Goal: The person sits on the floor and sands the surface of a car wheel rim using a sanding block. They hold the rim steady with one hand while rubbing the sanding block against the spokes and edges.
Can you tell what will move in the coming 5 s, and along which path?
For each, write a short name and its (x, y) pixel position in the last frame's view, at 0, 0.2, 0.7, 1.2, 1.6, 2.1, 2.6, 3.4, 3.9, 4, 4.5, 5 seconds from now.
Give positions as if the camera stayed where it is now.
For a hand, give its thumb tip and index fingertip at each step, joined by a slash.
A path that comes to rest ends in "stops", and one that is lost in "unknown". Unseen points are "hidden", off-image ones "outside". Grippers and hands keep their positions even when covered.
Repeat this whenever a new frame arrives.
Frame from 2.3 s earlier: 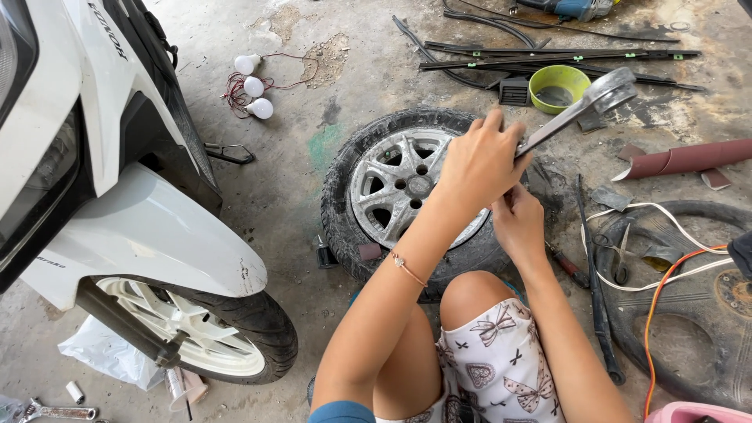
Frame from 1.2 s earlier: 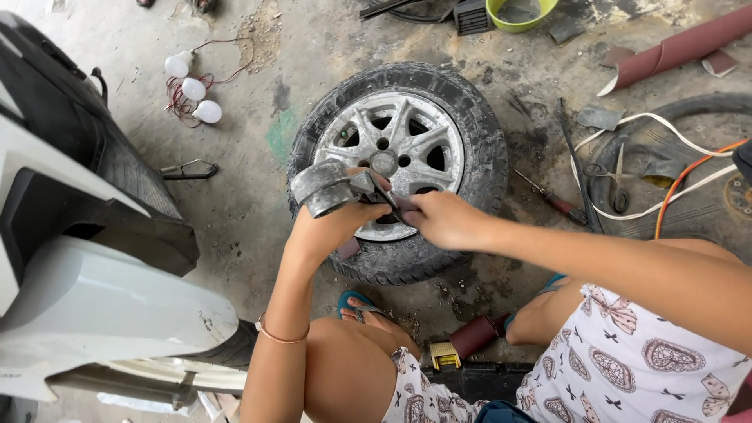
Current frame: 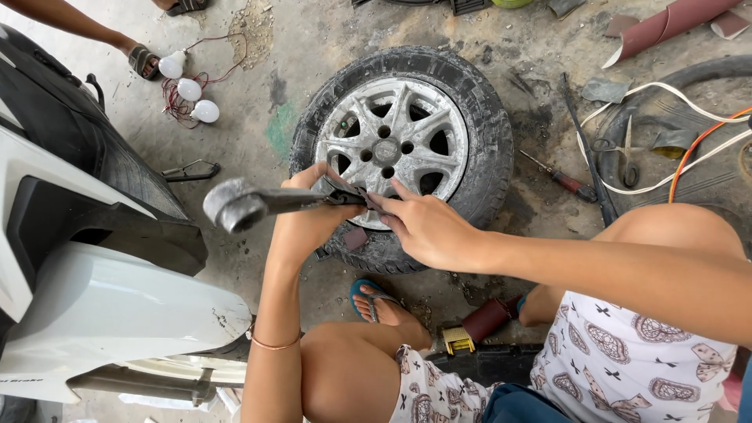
metal wiper arm: (327, 197) (324, 200) (346, 200) (362, 174) (373, 155) (380, 156) (377, 161) (356, 176) (346, 178) (346, 181) (341, 194) (337, 201)
folded sandpaper piece: (376, 203) (364, 198) (374, 203) (386, 196) (391, 175) (403, 181) (399, 187) (393, 191) (393, 203) (393, 201) (381, 195) (407, 212)
left hand: (360, 208)/(347, 196) (362, 206)/(343, 197) (371, 209)/(356, 193) (382, 198)/(354, 194) (396, 195)/(376, 170) (397, 194)/(384, 170) (396, 194)/(382, 180) (391, 202)/(371, 189) (386, 200)/(362, 178) (380, 208)/(362, 190) (385, 212)/(366, 202) (383, 217)/(369, 204)
right hand: (398, 221)/(385, 205) (397, 219)/(383, 201) (386, 214)/(376, 195) (385, 202)/(377, 192) (393, 189)/(391, 180) (405, 194)/(414, 195) (399, 204)/(403, 198) (396, 204)/(394, 193) (393, 210)/(393, 204) (394, 209)/(389, 202) (396, 219)/(390, 215) (405, 221)/(406, 220)

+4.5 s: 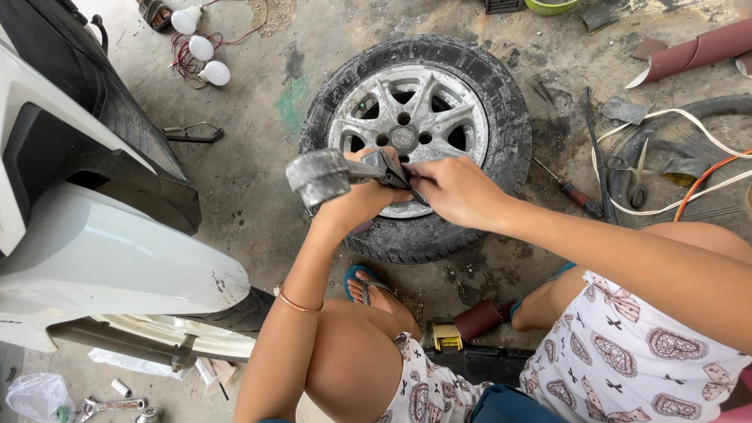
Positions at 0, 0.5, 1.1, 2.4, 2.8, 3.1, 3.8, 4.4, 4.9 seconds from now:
metal wiper arm: (370, 169) (368, 176) (372, 182) (389, 126) (386, 124) (379, 129) (368, 143) (367, 153) (355, 173)
folded sandpaper piece: (411, 176) (431, 199) (423, 189) (423, 197) (423, 195) (418, 197) (413, 201) (410, 177) (422, 203)
left hand: (413, 195)/(395, 181) (412, 199)/(401, 183) (409, 205)/(399, 185) (411, 174)/(386, 186) (405, 180)/(385, 187) (400, 183)/(388, 189) (397, 191)/(384, 183) (408, 195)/(388, 175) (394, 198)/(381, 188)
right hand: (425, 202)/(416, 199) (429, 208)/(428, 208) (422, 195)/(418, 199) (422, 204)/(423, 204) (423, 203)/(421, 191) (422, 202)/(419, 191) (416, 210)/(412, 194) (411, 185)/(400, 176) (423, 214)/(416, 203)

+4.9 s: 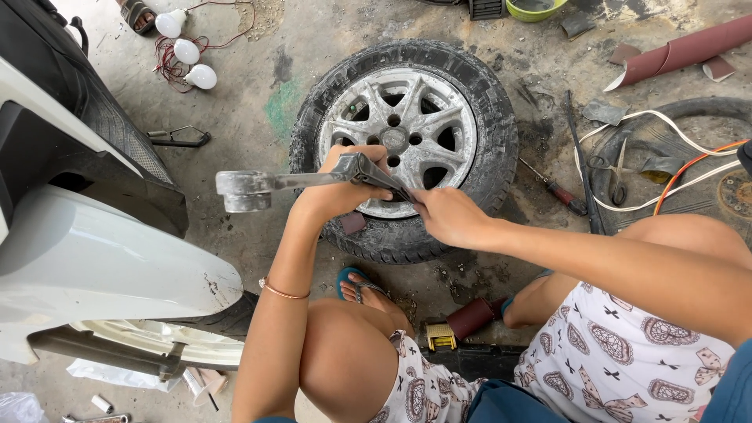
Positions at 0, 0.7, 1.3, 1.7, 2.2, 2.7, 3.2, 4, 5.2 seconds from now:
metal wiper arm: (349, 170) (363, 180) (375, 173) (367, 171) (387, 194) (367, 198) (347, 164) (360, 144) (334, 158)
folded sandpaper piece: (415, 200) (412, 191) (417, 190) (417, 190) (434, 209) (422, 206) (434, 206) (435, 208) (415, 199)
left hand: (388, 194)/(376, 184) (399, 202)/(389, 190) (405, 185)/(390, 186) (401, 193)/(395, 178) (415, 209)/(408, 191) (413, 207)/(406, 197) (415, 201)/(425, 198) (426, 188)/(435, 174) (401, 196)/(396, 181)
right hand: (416, 210)/(409, 200) (415, 198)/(402, 191) (420, 191)/(408, 189) (424, 194)/(411, 189) (445, 215)/(434, 210) (426, 213)/(412, 202) (436, 217)/(428, 201) (432, 216)/(440, 196) (413, 213)/(422, 181)

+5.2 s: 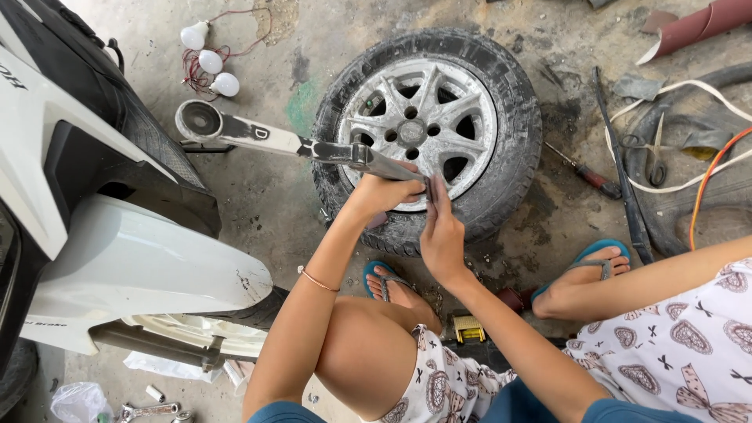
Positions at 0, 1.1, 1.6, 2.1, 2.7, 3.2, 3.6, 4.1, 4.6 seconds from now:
metal wiper arm: (350, 155) (352, 150) (361, 141) (353, 129) (346, 139) (353, 138) (371, 135) (357, 123) (352, 122)
left hand: (418, 190)/(414, 174) (425, 171)/(410, 167) (433, 166)/(419, 160) (426, 165)/(414, 157) (425, 161)/(410, 153) (428, 162)/(412, 156) (440, 165)/(427, 157) (423, 162)/(421, 159) (416, 164)/(416, 160)
right hand: (429, 205)/(437, 173) (424, 205)/(429, 170) (431, 203)/(447, 171) (433, 202)/(445, 173) (427, 192)/(441, 163) (428, 191)/(442, 165) (437, 194)/(446, 164) (431, 197)/(429, 170) (435, 190)/(431, 173)

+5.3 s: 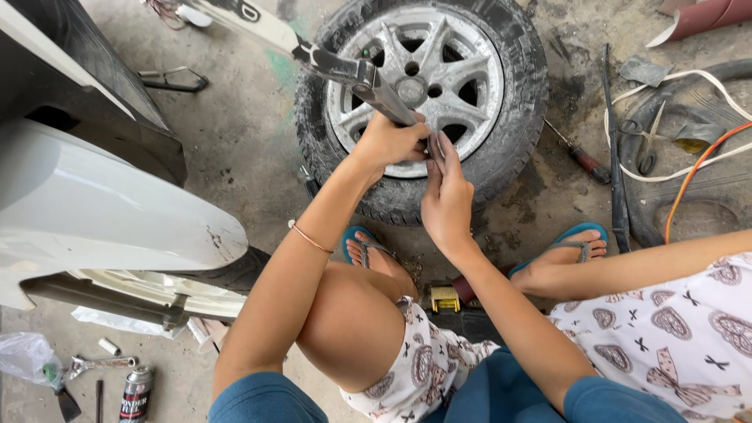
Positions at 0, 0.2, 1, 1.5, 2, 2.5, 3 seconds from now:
metal wiper arm: (355, 73) (350, 76) (341, 79) (340, 69) (330, 73) (338, 75) (346, 73)
right hand: (433, 166)/(443, 133) (439, 161)/(449, 130) (427, 164)/(446, 127) (430, 166)/(444, 132) (430, 161)/(460, 115) (434, 161)/(458, 120) (439, 154)/(463, 113)

